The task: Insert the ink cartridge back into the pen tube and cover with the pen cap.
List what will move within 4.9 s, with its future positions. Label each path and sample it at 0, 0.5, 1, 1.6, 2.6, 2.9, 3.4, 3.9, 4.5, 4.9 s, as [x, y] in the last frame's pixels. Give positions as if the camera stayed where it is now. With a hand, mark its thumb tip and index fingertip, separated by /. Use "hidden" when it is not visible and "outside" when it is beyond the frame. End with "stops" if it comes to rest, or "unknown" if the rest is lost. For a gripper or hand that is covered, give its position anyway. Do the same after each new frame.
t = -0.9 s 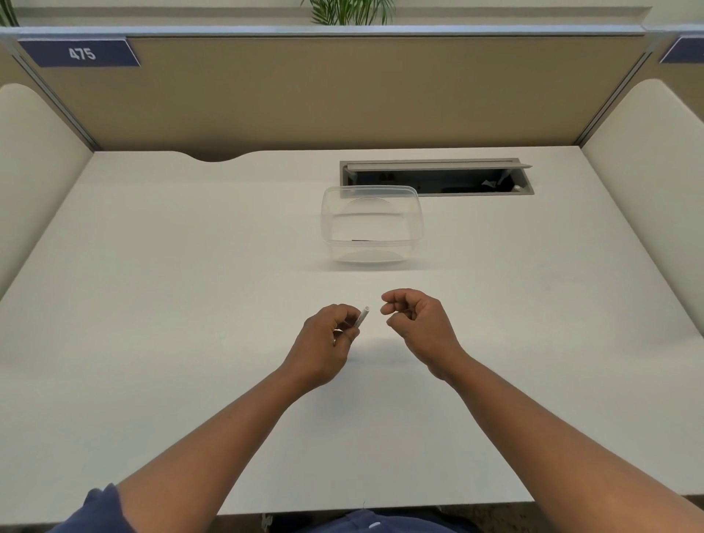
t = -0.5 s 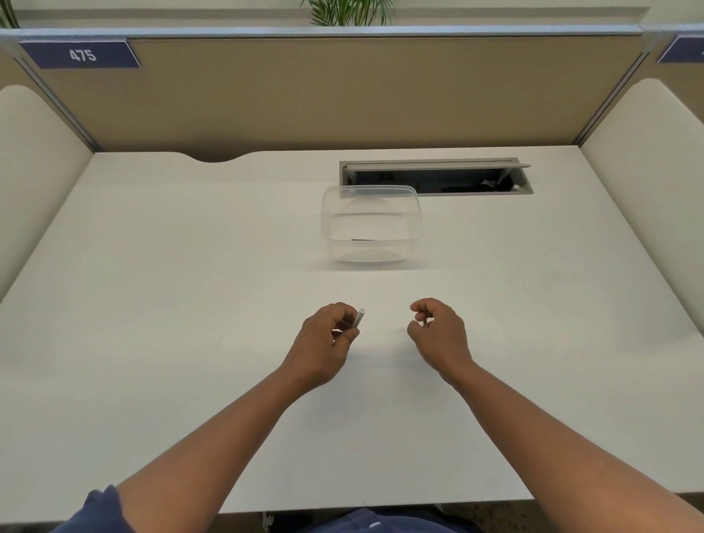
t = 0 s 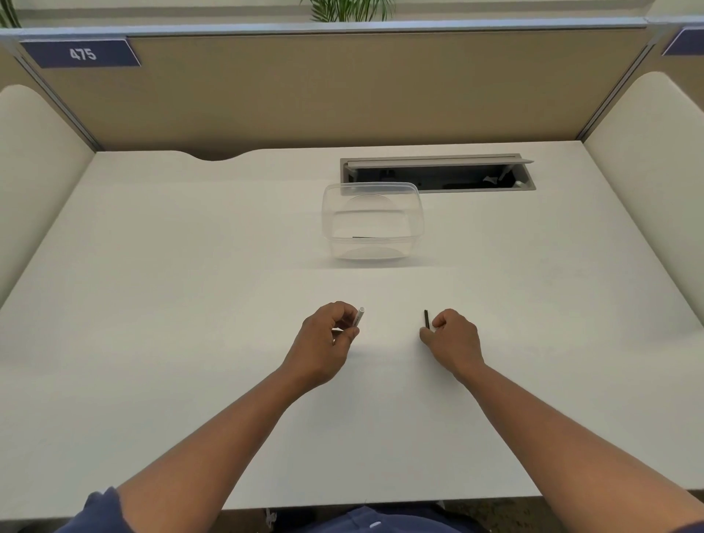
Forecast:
small black pen cap: [427, 320] [419, 317] [381, 295] [380, 306] [393, 312] [390, 310] [388, 315] [391, 315] [393, 315] hidden
left hand: [352, 328]/[358, 326] [352, 328]/[359, 324] [353, 327]/[362, 322] [350, 326]/[361, 319] [355, 325]/[368, 316] [353, 325]/[367, 316] [363, 322]/[376, 318] [366, 320]/[375, 321] [366, 317]/[372, 330] [369, 319]/[373, 335]
right hand: [427, 332]/[434, 331] [426, 332]/[429, 333] [394, 306]/[390, 302] [396, 312]/[388, 308] [389, 310]/[384, 319] [392, 315]/[383, 309] [387, 313]/[388, 326] [391, 321]/[386, 318] [391, 317]/[389, 314] [390, 326]/[390, 327]

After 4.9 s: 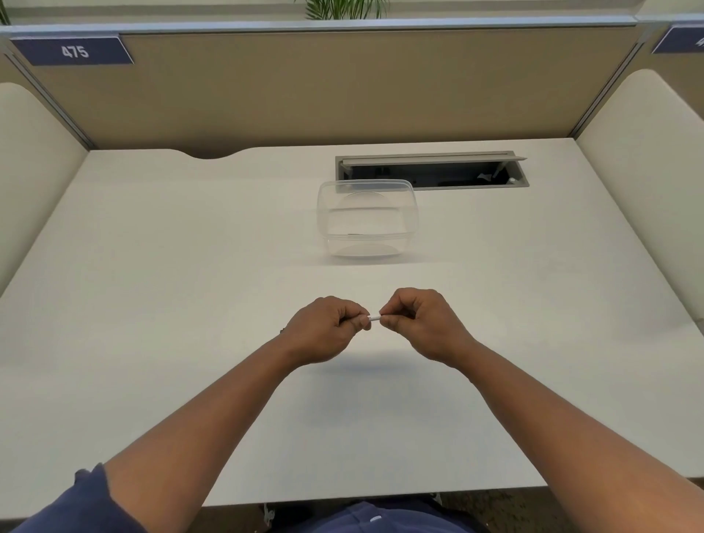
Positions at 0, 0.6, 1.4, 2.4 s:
white pen tube: [350, 321] [353, 319] [357, 322] [368, 314]
left hand: [364, 314]/[368, 330] [369, 313]/[372, 327] [376, 319]/[361, 339] [328, 316]/[336, 316]
right hand: [385, 321]/[385, 322] [392, 318]/[392, 318] [389, 325]/[390, 323] [407, 315]/[400, 312]

